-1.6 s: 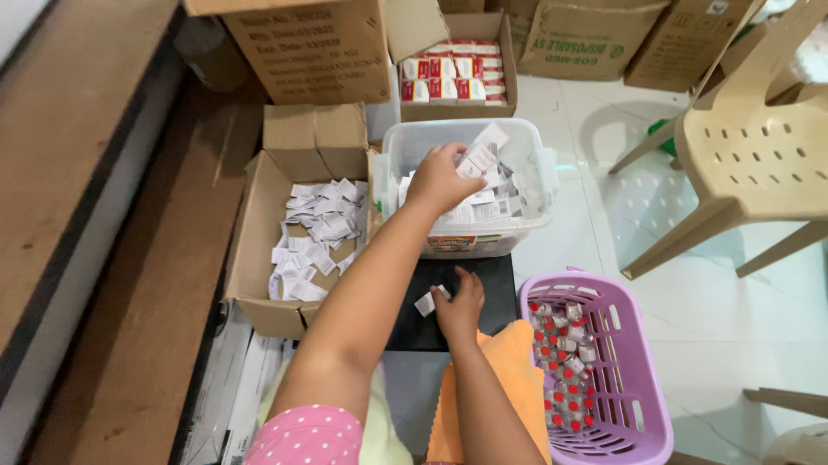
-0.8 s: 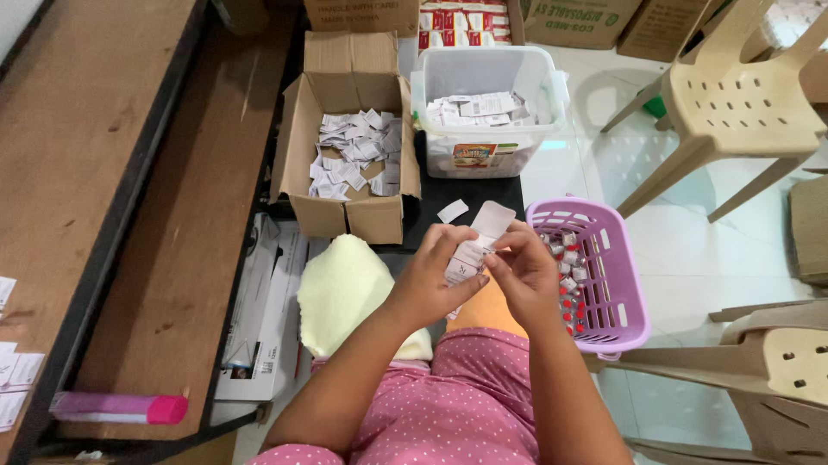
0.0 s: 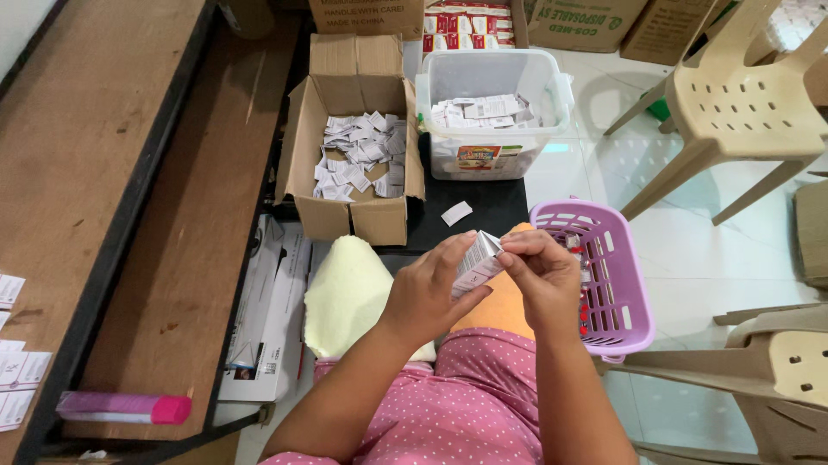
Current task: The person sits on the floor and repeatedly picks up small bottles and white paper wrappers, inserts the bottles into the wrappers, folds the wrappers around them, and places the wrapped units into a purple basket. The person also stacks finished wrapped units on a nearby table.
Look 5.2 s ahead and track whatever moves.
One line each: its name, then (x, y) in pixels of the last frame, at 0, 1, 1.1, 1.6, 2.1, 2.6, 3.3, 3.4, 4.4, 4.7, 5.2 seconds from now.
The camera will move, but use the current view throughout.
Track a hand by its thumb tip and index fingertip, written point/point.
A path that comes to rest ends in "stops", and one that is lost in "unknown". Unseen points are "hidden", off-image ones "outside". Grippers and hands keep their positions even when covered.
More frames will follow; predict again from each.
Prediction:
small white medicine carton: (476, 262) (491, 254) (480, 258) (471, 253) (412, 255) (417, 269) (431, 240) (435, 235) (448, 216) stops
glass vial with red cap: hidden hidden hidden hidden hidden hidden (574, 273) (568, 252) (422, 210) (424, 210) (465, 233)
left hand: (487, 288)/(470, 233) (480, 277)/(470, 243) (474, 267)/(465, 237) (459, 252)/(457, 233) (400, 244)/(407, 244) (406, 253)/(404, 262) (423, 230)/(421, 233) (430, 228)/(423, 227) (421, 226)/(423, 213) (412, 227)/(421, 211) (445, 243)/(448, 226)
right hand: (501, 256)/(507, 249) (517, 236)/(504, 233) (501, 243)/(487, 239) (477, 254)/(483, 236) (564, 259)/(566, 254) (537, 340)/(536, 328) (573, 276)/(584, 275) (574, 256)/(582, 252) (469, 211)/(461, 196) (480, 224)/(481, 215) (480, 222)/(478, 213)

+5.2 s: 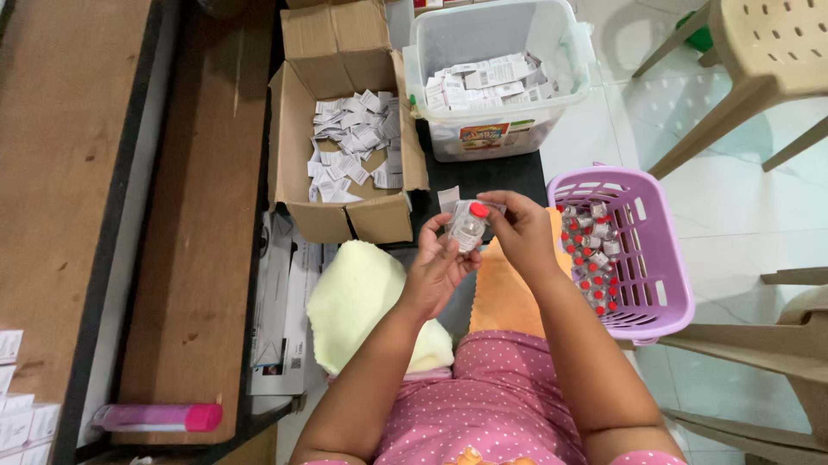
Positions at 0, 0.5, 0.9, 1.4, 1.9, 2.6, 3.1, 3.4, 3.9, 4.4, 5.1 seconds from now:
small white medicine carton: (449, 201) (449, 201) (449, 201) (454, 211) (476, 241) (477, 276) (486, 281) (492, 273) (476, 276) (471, 287) (476, 284)
folded white paper leaflet: (461, 220) (460, 231) (475, 246) (504, 260) (494, 239) (481, 265) (500, 253) hidden hidden hidden hidden
glass vial with red cap: (471, 225) (473, 226) (486, 245) (514, 256) (509, 236) (497, 269) (516, 254) (528, 240) (516, 249) (498, 269) (479, 269)
left hand: (448, 241)/(452, 218) (466, 246)/(452, 223) (480, 270)/(470, 254) (464, 229)/(448, 195) (491, 260)/(472, 243) (483, 281)/(470, 261) (493, 286)/(478, 270) (503, 288)/(482, 263) (500, 284)/(458, 247) (503, 299)/(461, 275) (476, 291)/(460, 248)
right hand: (488, 210)/(484, 199) (473, 244)/(476, 212) (478, 256)/(480, 235) (511, 263)/(511, 243) (492, 254)/(509, 222) (478, 282)/(506, 258) (495, 268)/(512, 242) (514, 250)/(522, 238) (494, 264)/(513, 247) (480, 307)/(502, 257) (524, 273)/(520, 242)

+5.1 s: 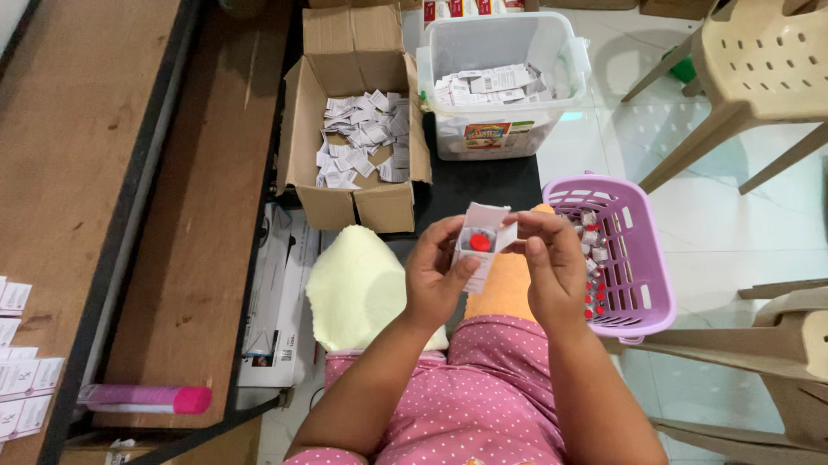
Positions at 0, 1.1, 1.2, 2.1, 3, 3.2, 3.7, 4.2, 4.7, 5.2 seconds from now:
small white medicine carton: (479, 251) (475, 257) (469, 256) (241, 236) outside outside hidden hidden hidden hidden
folded white paper leaflet: hidden hidden hidden hidden hidden hidden hidden (375, 159) (465, 206) (464, 217)
left hand: (477, 262)/(464, 223) (487, 269)/(460, 233) (484, 271)/(450, 229) (269, 243)/(239, 211) (43, 299)/outside (218, 242)/(196, 229) (396, 189)/(383, 180) (379, 158)/(376, 157) (471, 129)/(467, 107) (469, 149)/(435, 119)
right hand: (522, 245)/(519, 217) (500, 243)/(487, 235) (492, 246)/(485, 236) (418, 272)/(411, 252) (402, 287)/(391, 269) (405, 279)/(399, 267) (433, 259)/(436, 257) (451, 232)/(453, 218) (462, 212)/(466, 197) (461, 219)/(464, 213)

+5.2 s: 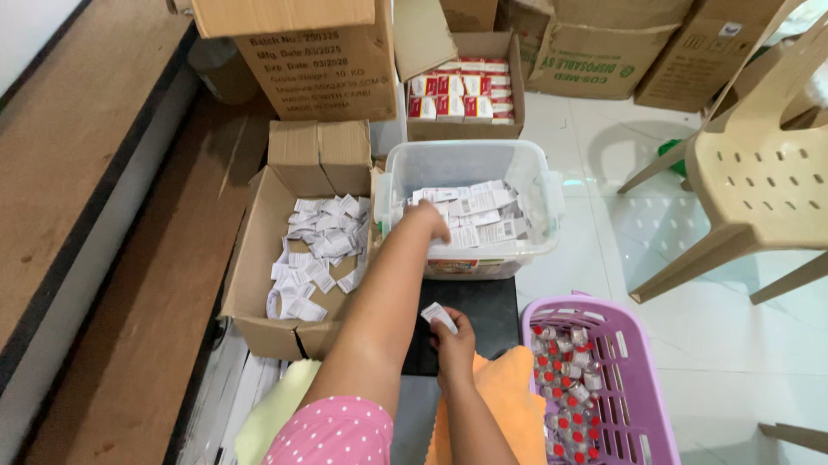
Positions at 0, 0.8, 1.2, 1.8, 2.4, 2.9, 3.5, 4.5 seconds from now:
folded white paper leaflet: (439, 318) (477, 324) (443, 414) (458, 443) (467, 439) (456, 420) (462, 393) (454, 382)
small white medicine carton: hidden (407, 311) (404, 389) (395, 404) (402, 409) (406, 407) (438, 357) (412, 374)
left hand: (448, 241)/(416, 205) (407, 349)/(375, 284) (397, 419)/(393, 368) (386, 420)/(389, 379) (379, 430)/(388, 398) (380, 427)/(408, 401) (393, 424)/(379, 392) (431, 397)/(402, 363)
right hand: (435, 321)/(439, 313) (474, 331)/(479, 313) (418, 399)/(427, 386) (427, 406)/(430, 399) (436, 414)/(439, 405) (421, 412)/(435, 394) (474, 370)/(470, 342) (435, 381)/(443, 366)

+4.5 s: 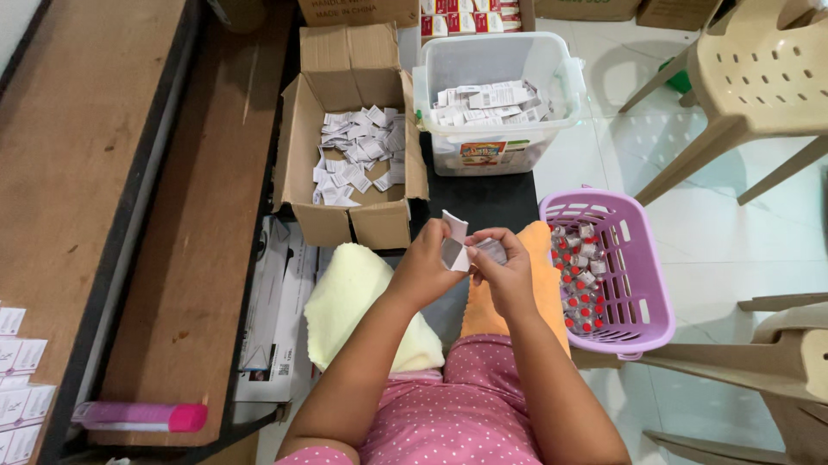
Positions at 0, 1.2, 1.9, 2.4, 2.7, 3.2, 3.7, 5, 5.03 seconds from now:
folded white paper leaflet: (490, 251) (497, 237) (509, 246) (549, 263) (542, 261) (544, 246) (521, 260) (502, 227) (502, 224)
small white medicine carton: (454, 245) (465, 224) (478, 206) stops
glass vial with red cap: hidden hidden hidden hidden hidden (573, 285) (536, 256) (512, 223) (514, 224)
left hand: (471, 263)/(445, 237) (455, 236)/(453, 212) (509, 243)/(509, 239) (541, 257)/(540, 251) (534, 255)/(530, 254) (530, 245)/(523, 243) (537, 277)/(520, 252) (495, 228)/(500, 215) (495, 229)/(499, 215)
right hand: (474, 250)/(479, 240) (482, 235)/(490, 225) (517, 234)/(512, 237) (559, 316)/(557, 311) (554, 320)/(552, 318) (584, 289)/(589, 278) (536, 262)/(550, 238) (503, 229)/(514, 212) (503, 230)/(514, 213)

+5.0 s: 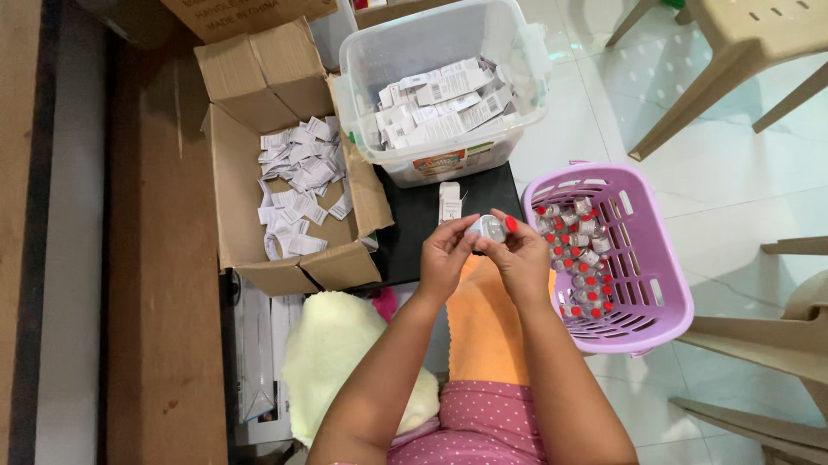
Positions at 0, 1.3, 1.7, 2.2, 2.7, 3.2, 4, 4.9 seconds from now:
folded white paper leaflet: (480, 231) (463, 300) (464, 318) hidden hidden hidden hidden hidden
small white medicine carton: (450, 201) (459, 289) (459, 313) (447, 340) (444, 353) (445, 358) (438, 351) (7, 424)
glass vial with red cap: (493, 229) (484, 301) (483, 313) (450, 354) hidden hidden hidden hidden
left hand: (472, 238)/(475, 220) (449, 315)/(451, 283) (461, 335)/(450, 318) (458, 348)/(420, 345) (454, 360)/(406, 370) (466, 372)/(423, 359) (449, 363)/(416, 357) (39, 420)/outside
right hand: (480, 240)/(492, 213) (471, 321)/(479, 282) (461, 338)/(470, 292) (441, 378)/(455, 338) (426, 402)/(435, 362) (452, 380)/(484, 317) (461, 349)/(464, 344) (414, 353)/(406, 319)

